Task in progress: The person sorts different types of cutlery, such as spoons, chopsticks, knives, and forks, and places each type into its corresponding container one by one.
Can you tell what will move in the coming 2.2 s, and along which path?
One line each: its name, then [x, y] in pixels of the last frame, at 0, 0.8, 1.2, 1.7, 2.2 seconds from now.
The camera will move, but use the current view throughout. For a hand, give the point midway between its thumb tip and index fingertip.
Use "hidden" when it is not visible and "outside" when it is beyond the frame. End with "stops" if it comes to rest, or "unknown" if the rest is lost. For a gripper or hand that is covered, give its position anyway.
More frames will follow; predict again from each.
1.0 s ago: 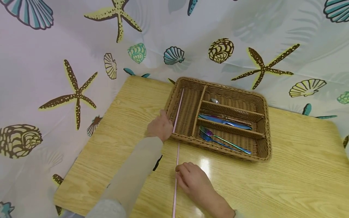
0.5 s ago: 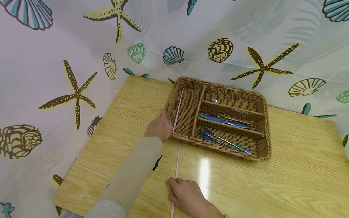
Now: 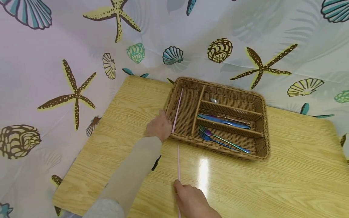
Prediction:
pink chopstick: [179, 182] [189, 184] [200, 154] [192, 113] [186, 109]
right hand: [177, 190] [195, 196] [198, 163] [188, 120] [185, 117]

